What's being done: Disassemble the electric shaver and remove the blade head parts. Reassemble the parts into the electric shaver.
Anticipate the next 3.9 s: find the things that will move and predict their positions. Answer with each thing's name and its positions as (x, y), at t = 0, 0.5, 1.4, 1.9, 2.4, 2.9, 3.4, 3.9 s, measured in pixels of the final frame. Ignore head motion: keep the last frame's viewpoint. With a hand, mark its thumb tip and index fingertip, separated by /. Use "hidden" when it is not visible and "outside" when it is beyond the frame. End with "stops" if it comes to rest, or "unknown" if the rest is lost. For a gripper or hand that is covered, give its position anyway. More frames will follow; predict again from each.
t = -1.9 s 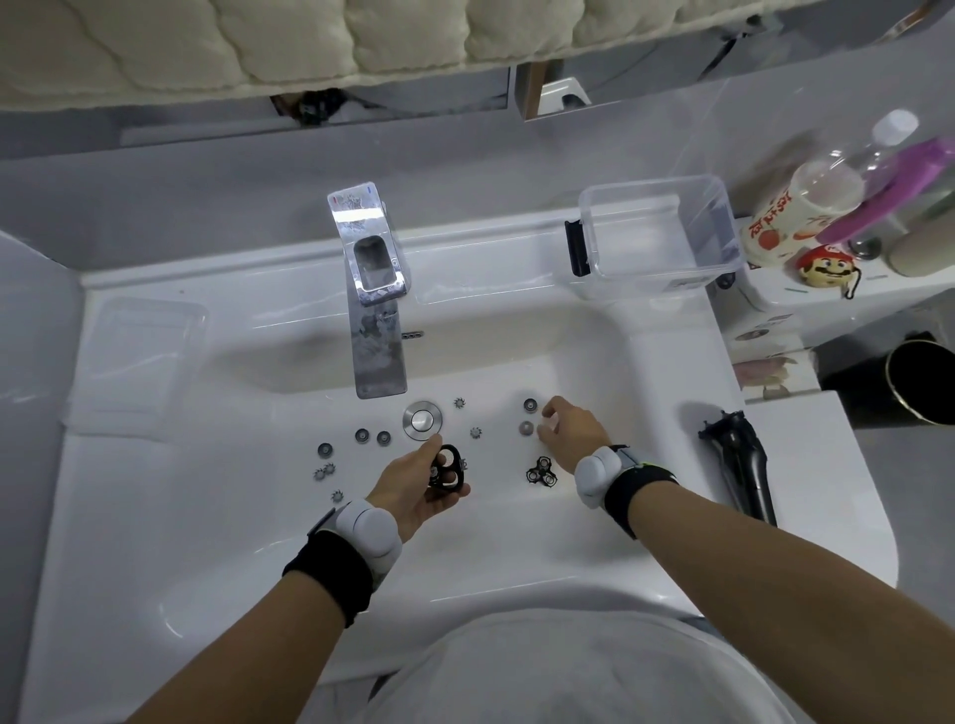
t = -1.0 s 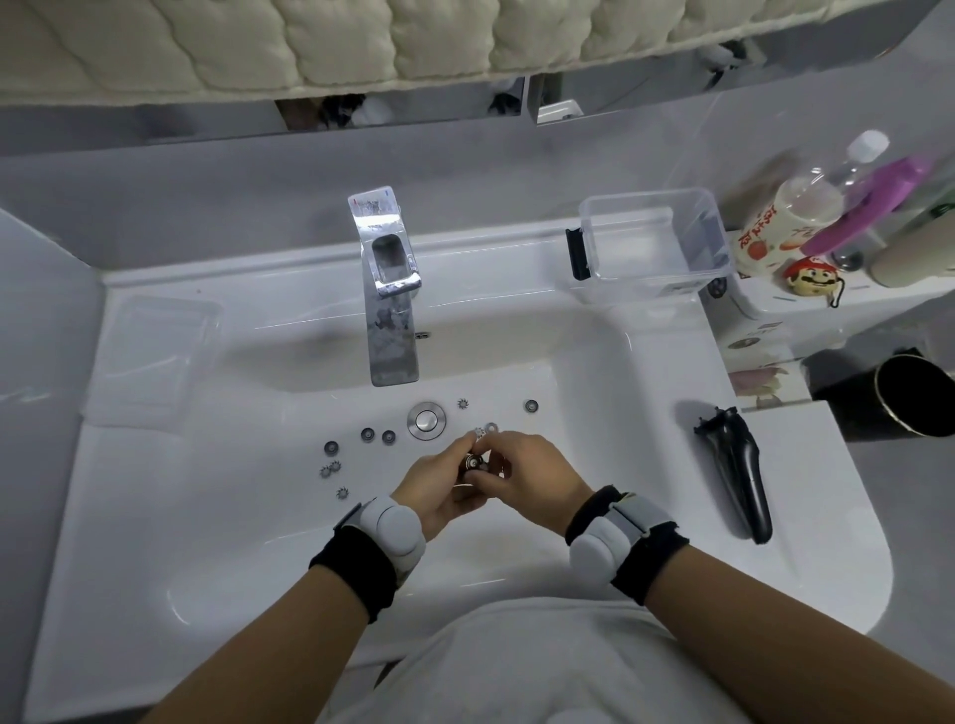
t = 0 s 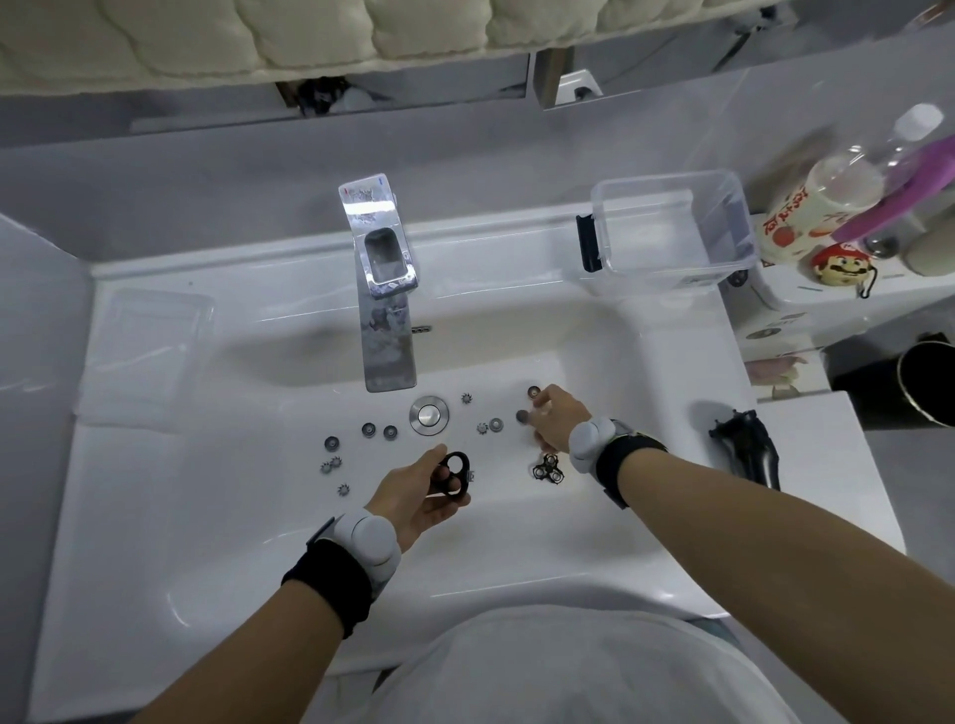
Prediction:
black three-hole shaver head frame: (452, 475) (449, 476) (446, 506) (443, 473) (449, 464) (452, 479) (446, 491) (461, 477)
round metal foil cap: (331, 443) (331, 443) (331, 443) (329, 445) (358, 444) (397, 442) (443, 474) (462, 461)
round metal foil cap: (522, 417) (478, 408) stops
left hand: (448, 449)/(447, 479) (442, 447)/(439, 475) (449, 484)/(444, 477) (332, 457)/(326, 446) (334, 443)/(324, 444) (396, 445)/(386, 441) (436, 468)/(429, 466) (346, 438)/(347, 426)
right hand: (535, 418)/(537, 410) (549, 427)/(551, 429) (416, 458)/(404, 500) (445, 449)/(415, 464) (439, 430)/(429, 461) (437, 438)/(446, 481) (449, 435)/(412, 494) (460, 439)/(436, 485)

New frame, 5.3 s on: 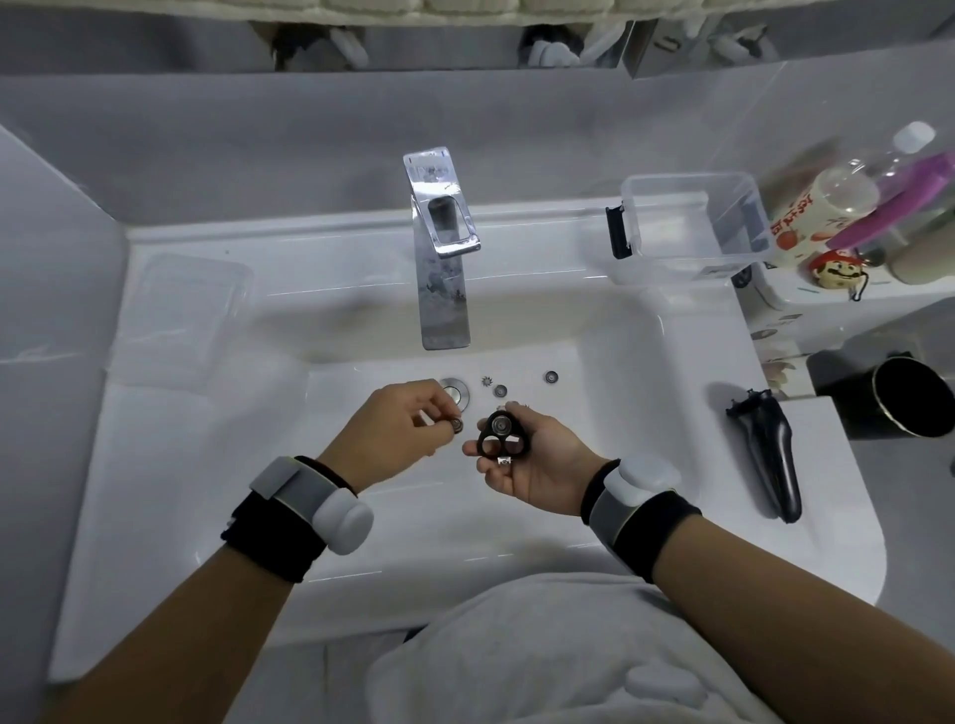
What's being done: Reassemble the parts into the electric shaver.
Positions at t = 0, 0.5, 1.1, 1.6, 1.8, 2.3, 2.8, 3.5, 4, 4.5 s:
black three-hole shaver head frame: (503, 436) (506, 435) (500, 433) (512, 430) (511, 435) (502, 441) (502, 444) (509, 456) (492, 447) (499, 445)
round metal foil cap: (455, 425) (492, 443) (497, 440) (500, 437) (499, 441) (490, 447) (487, 454) (483, 455) (479, 455) (487, 453)
round metal foil cap: (412, 410) (412, 410) (412, 410) (412, 410) (414, 408) (404, 429) (497, 435) (501, 447) (503, 456) (509, 453)
left hand: (453, 425)/(457, 421) (483, 447)/(486, 438) (482, 436)/(474, 422) (405, 428)/(400, 405) (415, 412)/(413, 397) (407, 433)/(406, 428) (493, 429)/(499, 426) (506, 447)/(502, 445) (376, 413)/(369, 405) (348, 449)/(344, 437)
right hand: (504, 409)/(481, 432) (506, 406)/(498, 433) (498, 402)/(477, 427) (514, 404)/(493, 423) (512, 404)/(493, 425) (504, 408)/(481, 431) (501, 420)/(468, 435) (490, 438)/(471, 447) (494, 424)/(468, 438) (501, 424)/(473, 435)

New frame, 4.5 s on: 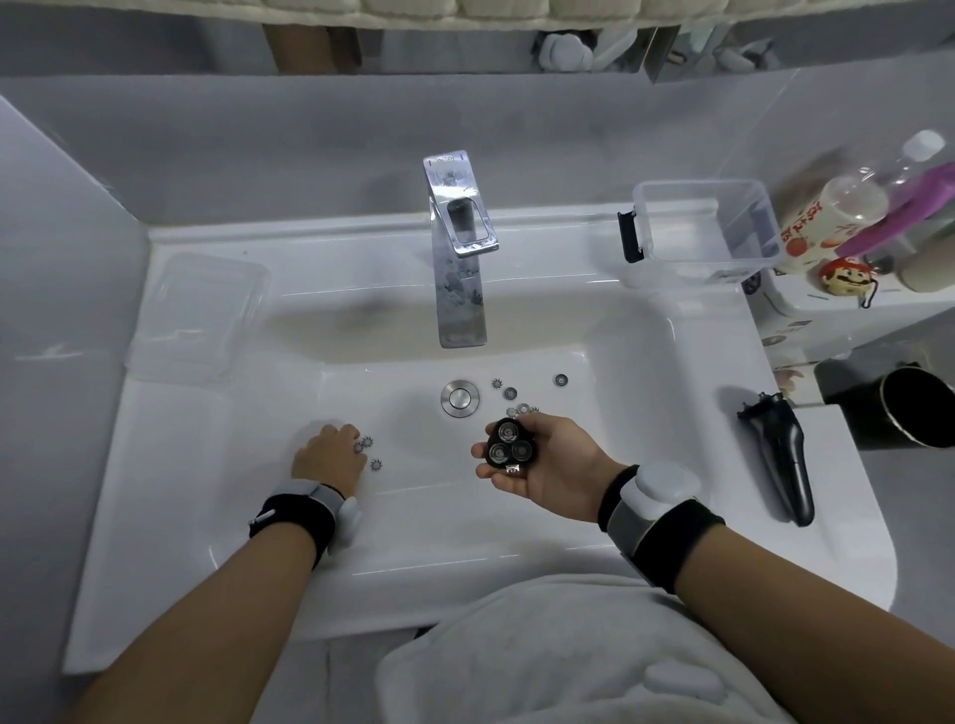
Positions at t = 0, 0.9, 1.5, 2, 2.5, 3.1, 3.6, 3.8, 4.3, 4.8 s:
small round cutter blade: (358, 446) (473, 419) (500, 448) (497, 450) (502, 451) (501, 453) stops
small round cutter blade: (376, 464) hidden hidden hidden (375, 465) (428, 449) (495, 429) (504, 438) stops
left hand: (357, 450)/(353, 437) (476, 430)/(477, 410) (504, 459)/(509, 436) (485, 427)/(478, 417) (378, 472)/(376, 456) (420, 443)/(418, 435) (496, 437)/(504, 420) (505, 444)/(512, 427) (508, 436)/(515, 418) (375, 444)/(368, 424)

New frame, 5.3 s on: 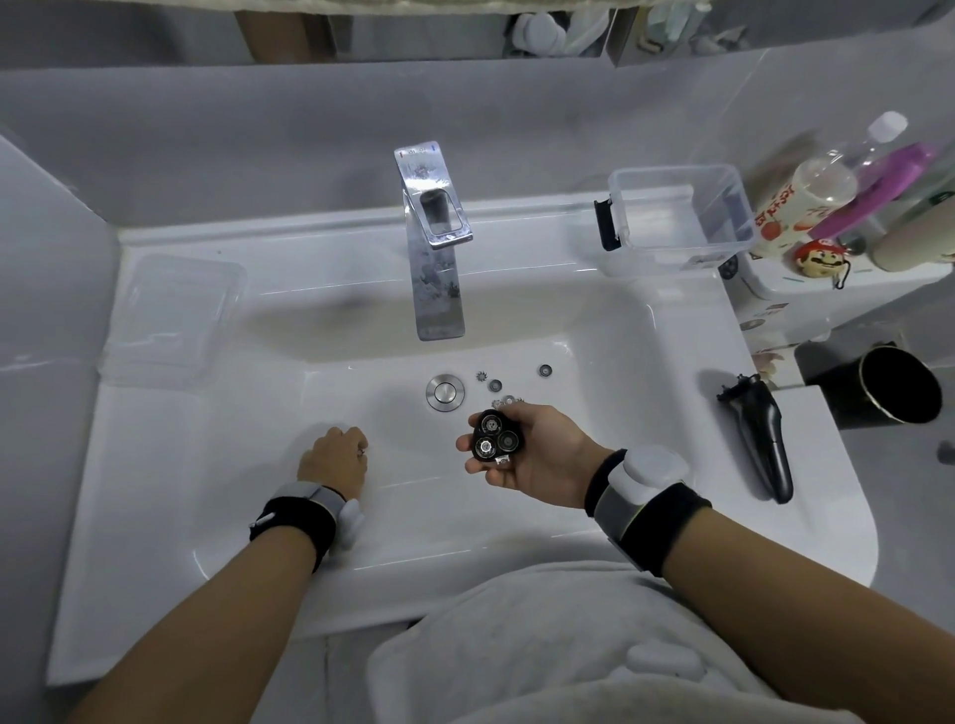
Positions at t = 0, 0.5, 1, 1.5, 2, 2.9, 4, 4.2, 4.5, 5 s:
black three-hole shaver head frame: (495, 437) (497, 441) (498, 445) (492, 439) (504, 428) (636, 402) (593, 401) (575, 411) (570, 419) (566, 415)
black three-lobed blade retainer: hidden hidden hidden hidden hidden (569, 440) (550, 396) (573, 410) (569, 419) (566, 415)
round metal foil cap: (507, 440) (509, 445) (512, 440) (514, 436) (516, 431) (646, 410) (604, 405) hidden hidden hidden
small round cutter blade: (485, 448) (487, 450) (489, 446) (491, 441) (494, 437) (623, 405) (582, 408) hidden hidden hidden
small round cutter blade: (489, 425) (491, 429) (494, 424) (497, 420) (500, 416) (637, 390) (589, 388) hidden hidden hidden
small round cutter blade: (361, 443) (419, 409) (495, 433) (507, 432) (517, 432) (659, 405) (614, 401) hidden hidden hidden
left hand: (359, 450)/(359, 446) (421, 413)/(424, 398) (497, 439)/(503, 422) (509, 456)/(522, 430) (478, 390)/(488, 380) (562, 456)/(564, 419) (558, 413)/(540, 386) (576, 424)/(560, 393) (576, 427)/(558, 399) (566, 409)/(562, 419)
right hand: (498, 413)/(471, 427) (498, 414)/(475, 432) (499, 407)/(474, 433) (502, 397)/(461, 429) (514, 387)/(476, 418) (644, 390)/(618, 383) (599, 378)/(570, 380) (581, 383)/(547, 394) (581, 384)/(543, 410) (572, 419)/(536, 396)

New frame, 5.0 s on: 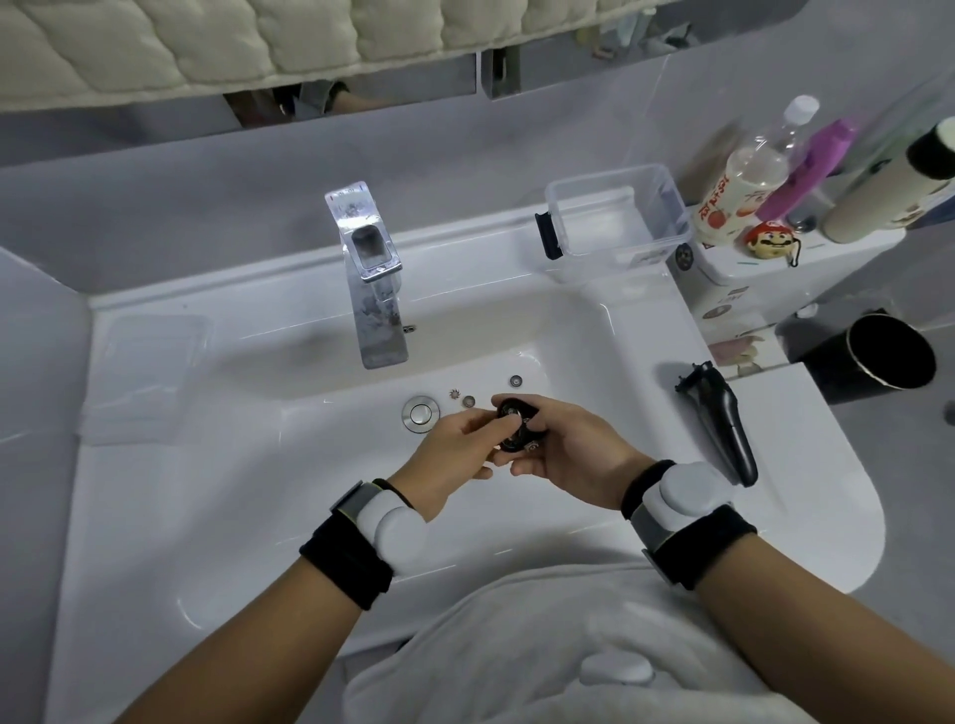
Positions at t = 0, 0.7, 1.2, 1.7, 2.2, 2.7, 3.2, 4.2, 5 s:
black three-hole shaver head frame: (518, 425) (490, 405) (499, 418) (463, 393) (470, 394) (480, 394) (477, 398) (472, 404) (461, 423)
black electric shaver body: (721, 419) (717, 412) (714, 406) (588, 429) (557, 450) (560, 453) (555, 466) (550, 473) (535, 423)
black three-lobed blade retainer: (518, 425) (490, 404) (499, 418) (463, 391) (470, 392) (479, 391) (476, 395) (471, 400) hidden
left hand: (515, 419)/(517, 429) (496, 400)/(507, 407) (512, 411)/(520, 412) (475, 384)/(486, 381) (480, 387)/(490, 384) (489, 389)/(497, 385) (484, 391)/(492, 382) (480, 401)/(487, 390) (441, 397)/(472, 400)
right hand: (525, 428)/(488, 410) (654, 372)/(654, 358) (695, 426)/(726, 383) (584, 428)/(564, 406) (551, 453)/(529, 436) (548, 454)/(523, 438) (529, 453)/(520, 445) (519, 452)/(515, 449) (551, 429)/(553, 408)

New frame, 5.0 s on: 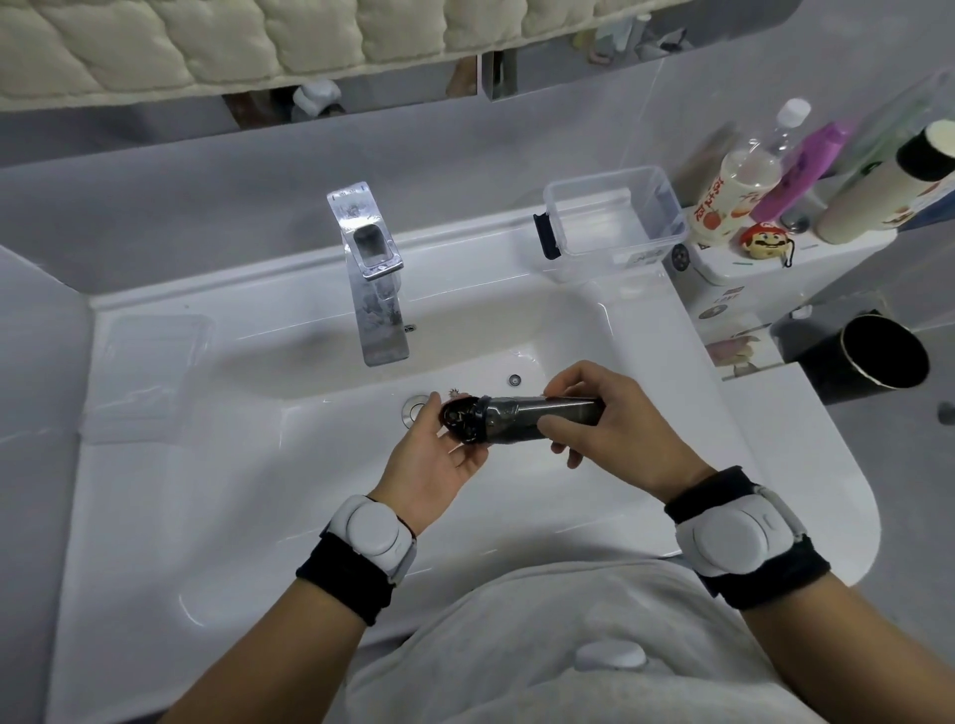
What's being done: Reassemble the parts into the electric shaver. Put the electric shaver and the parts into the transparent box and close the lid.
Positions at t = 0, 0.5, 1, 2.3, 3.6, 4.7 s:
black three-hole shaver head frame: (461, 419) (469, 422) (472, 422) (456, 388) (526, 381) (555, 312)
black electric shaver body: (534, 418) (516, 408) (526, 398) (528, 371) (584, 389) (607, 329)
transparent box with black latches: (613, 219) (613, 219) (613, 219) (626, 245) (587, 376) (615, 301)
left hand: (441, 394)/(472, 397) (449, 394)/(480, 397) (479, 391)/(482, 386) (485, 374)/(461, 359) (531, 367)/(523, 361) (471, 419)/(471, 405)
right hand: (550, 424)/(552, 404) (528, 420)/(518, 385) (540, 408)/(531, 372) (680, 275)/(689, 269) (649, 402)/(662, 398) (670, 352)/(679, 351)

